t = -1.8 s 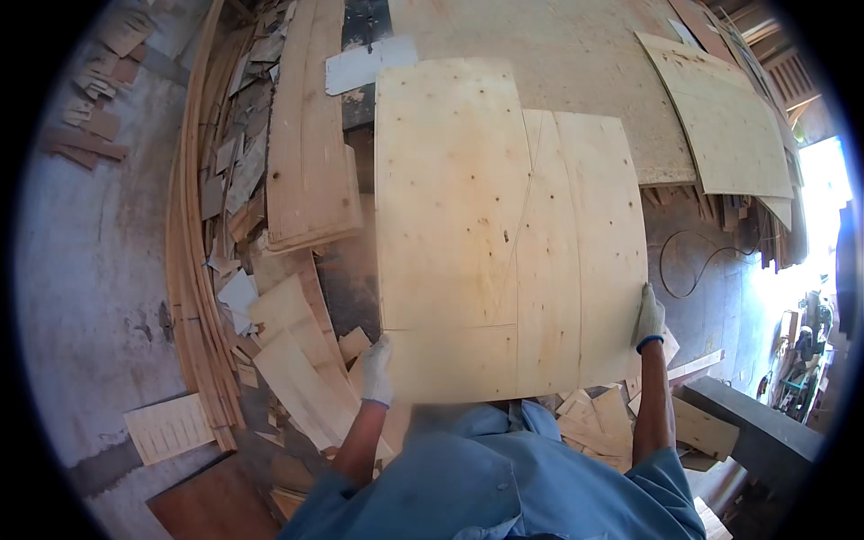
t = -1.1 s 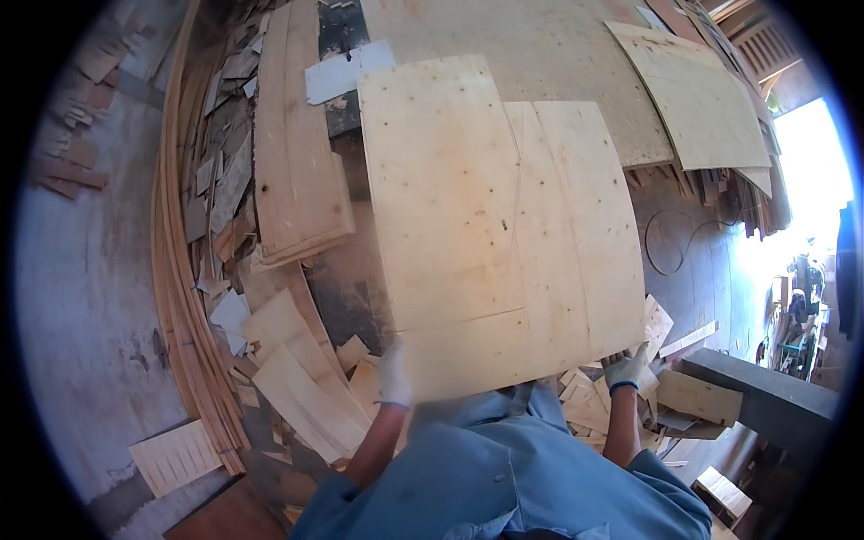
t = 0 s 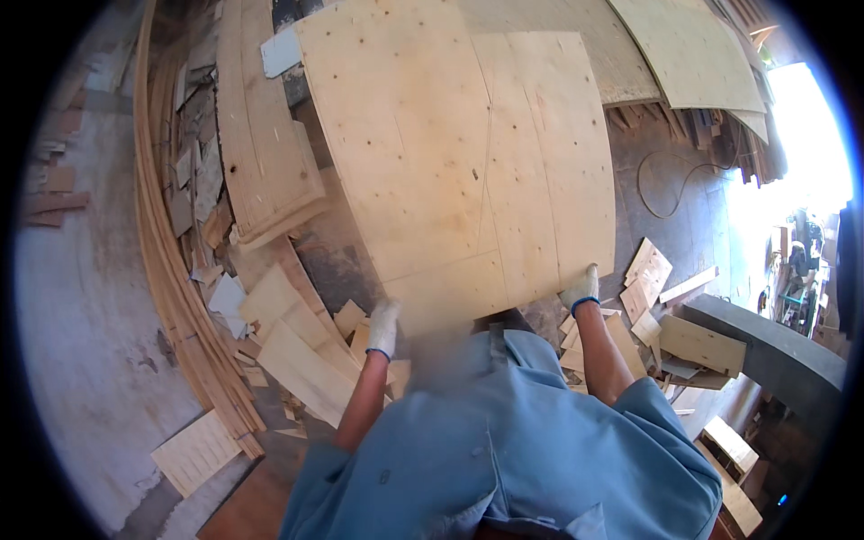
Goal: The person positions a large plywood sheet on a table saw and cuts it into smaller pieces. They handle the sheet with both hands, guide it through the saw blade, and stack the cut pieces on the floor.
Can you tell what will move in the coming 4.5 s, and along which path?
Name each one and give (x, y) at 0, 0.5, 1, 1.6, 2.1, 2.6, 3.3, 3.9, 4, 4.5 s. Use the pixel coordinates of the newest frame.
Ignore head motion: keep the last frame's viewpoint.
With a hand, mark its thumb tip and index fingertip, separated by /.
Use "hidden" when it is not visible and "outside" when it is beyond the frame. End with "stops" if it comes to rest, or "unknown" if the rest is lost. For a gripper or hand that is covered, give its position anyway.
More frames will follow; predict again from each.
large notched plywood sheet: (470, 169) (476, 164) (473, 127) (474, 117) (469, 108) (468, 106) (459, 99) (464, 108) (464, 108) (459, 99)
left hand: (394, 301)/(399, 301) (414, 322)/(419, 320) (406, 274)/(416, 279) (409, 276)/(416, 276) (407, 265)/(414, 263) (402, 266)/(412, 268) (377, 247)/(395, 256) (383, 269)/(399, 269) (383, 271)/(399, 269) (379, 258)/(394, 254)
right hand: (576, 268)/(565, 254) (628, 263)/(614, 253) (632, 224)/(617, 217) (634, 220)/(622, 216) (637, 206)/(620, 203) (640, 211)/(622, 205) (633, 210)/(619, 206) (643, 223)/(624, 218) (643, 223)/(625, 219) (639, 211)/(626, 205)

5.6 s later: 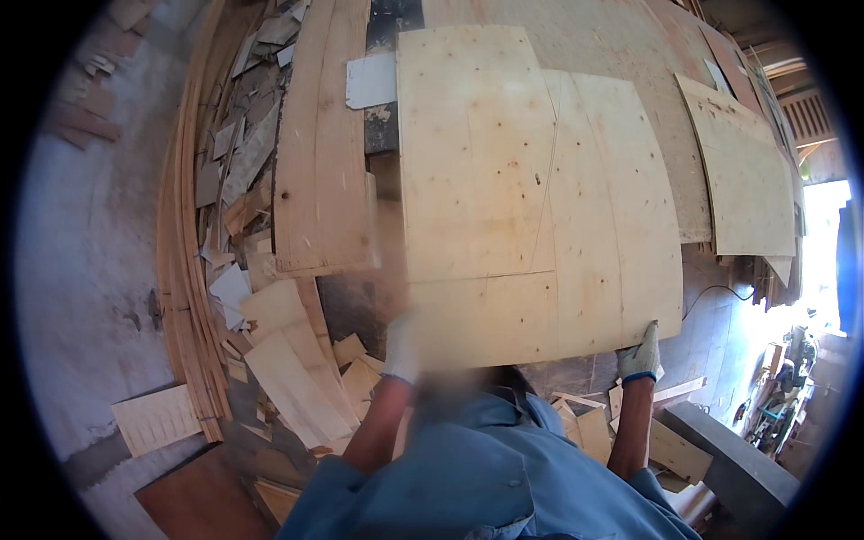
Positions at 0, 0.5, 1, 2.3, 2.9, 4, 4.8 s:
large notched plywood sheet: (535, 186) (534, 206) (527, 181) (515, 152) (514, 131) (511, 102) (507, 84)
left hand: (423, 316)/(428, 312) (423, 341)/(428, 340) (411, 311)/(421, 313) (414, 263)/(427, 267) (413, 226)/(423, 232) (415, 240)/(426, 250) (419, 222)/(426, 222)
right hand: (654, 324)/(642, 313) (650, 345)/(643, 334) (653, 321)/(641, 312) (647, 279)/(634, 272) (647, 256)/(633, 250) (643, 222)/(629, 217) (639, 192)/(625, 187)

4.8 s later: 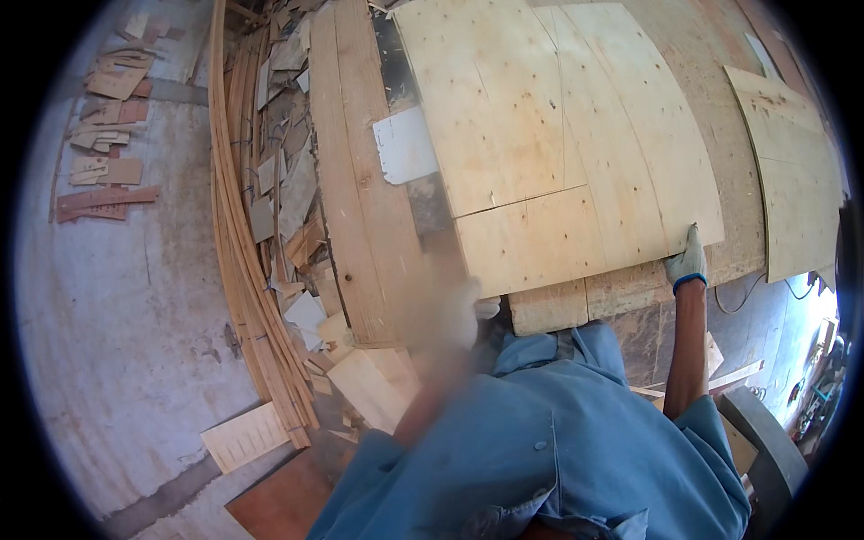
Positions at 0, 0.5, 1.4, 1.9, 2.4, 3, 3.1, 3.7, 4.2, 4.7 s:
large notched plywood sheet: (551, 121) (545, 103) (543, 92) (536, 82) (539, 75) (548, 94) (551, 101) (551, 101) (542, 81) (539, 81)
left hand: (481, 295)/(487, 290) (470, 260)/(478, 262) (505, 258)/(511, 269) (488, 239)/(505, 246) (489, 244)/(507, 252) (508, 271)/(512, 277) (509, 290)/(508, 291) (508, 292)/(510, 288) (505, 253)/(512, 256) (510, 256)/(510, 251)
right hand: (694, 226)/(680, 217) (688, 205)/(675, 197) (680, 199)/(675, 190) (676, 189)/(670, 184) (688, 189)/(680, 182) (685, 217)/(683, 208) (682, 231)/(682, 222) (688, 222)/(683, 217) (686, 201)/(680, 193) (683, 196)/(672, 192)

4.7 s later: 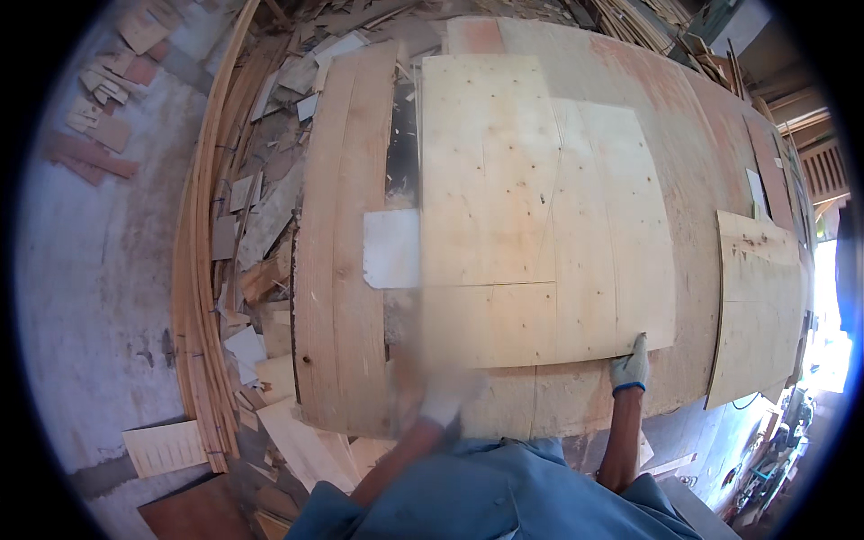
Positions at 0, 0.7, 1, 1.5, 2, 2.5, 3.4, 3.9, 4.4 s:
large notched plywood sheet: (540, 205) (542, 202) (539, 204) (540, 195) (540, 210) (540, 205) (537, 185) (536, 175) (533, 167)
left hand: (469, 374)/(470, 367) (456, 360)/(470, 364) (462, 365)/(472, 368) (455, 344)/(470, 350) (458, 370)/(458, 383) (470, 373)/(467, 376) (452, 328)/(468, 347) (454, 314)/(468, 335) (452, 301)/(467, 321)

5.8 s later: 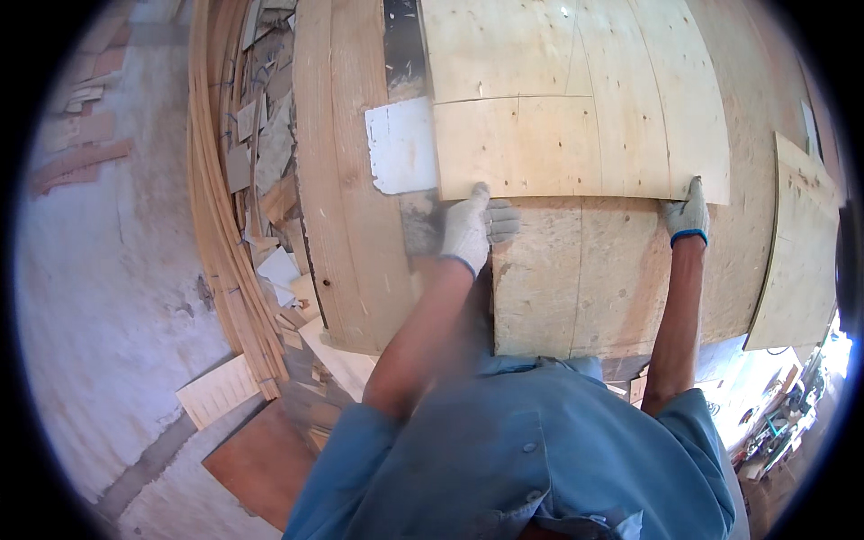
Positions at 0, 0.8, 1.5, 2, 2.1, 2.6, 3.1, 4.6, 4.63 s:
large notched plywood sheet: (567, 32) (565, 25) (561, 25) (557, 16) (556, 14) outside (637, 55) (579, 330) (575, 330)
left hand: (480, 181)/(503, 202) (484, 174)/(507, 192) (480, 156)/(503, 167) (479, 118)/(501, 128) (483, 113)/(502, 120) (475, 65)/(496, 77) (516, 171)/(534, 169) (510, 404)/(516, 390) (508, 403)/(511, 388)
right hand: (697, 177)/(686, 170) (694, 166)/(685, 158) (697, 148)/(685, 140) (689, 111)/(676, 108) (686, 102)/(675, 101) (654, 90)/(680, 75) (720, 201)/(713, 188) (641, 395)/(625, 398) (638, 396)/(623, 399)

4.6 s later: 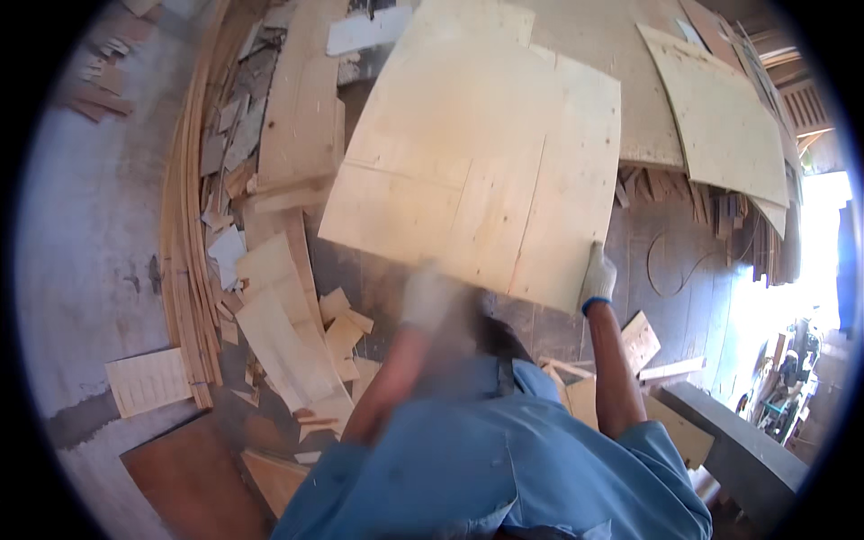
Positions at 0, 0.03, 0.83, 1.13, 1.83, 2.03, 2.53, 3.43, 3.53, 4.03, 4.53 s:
large notched plywood sheet: (486, 146) (482, 148) (420, 189) (418, 195) (390, 243) (386, 250) (372, 256) (299, 257) (278, 250) (225, 230) (230, 229)
left hand: (434, 270)/(440, 258) (432, 272)/(435, 259) (355, 331)/(368, 322) (337, 343)/(347, 332) (363, 364)/(367, 354) (354, 366)/(349, 358) (337, 365)/(349, 357) (165, 298)/(181, 286) (142, 295)/(158, 285) (125, 274)/(142, 262) (136, 277)/(139, 262)
right hand: (594, 243)/(579, 261) (592, 246)/(578, 264) (589, 195)/(598, 194) (574, 210)/(585, 218) (484, 317)/(481, 305) (572, 216)/(569, 212) (577, 191)/(579, 190) (456, 357)/(451, 321) (423, 367)/(414, 325) (333, 374)/(330, 306) (326, 380)/(333, 295)

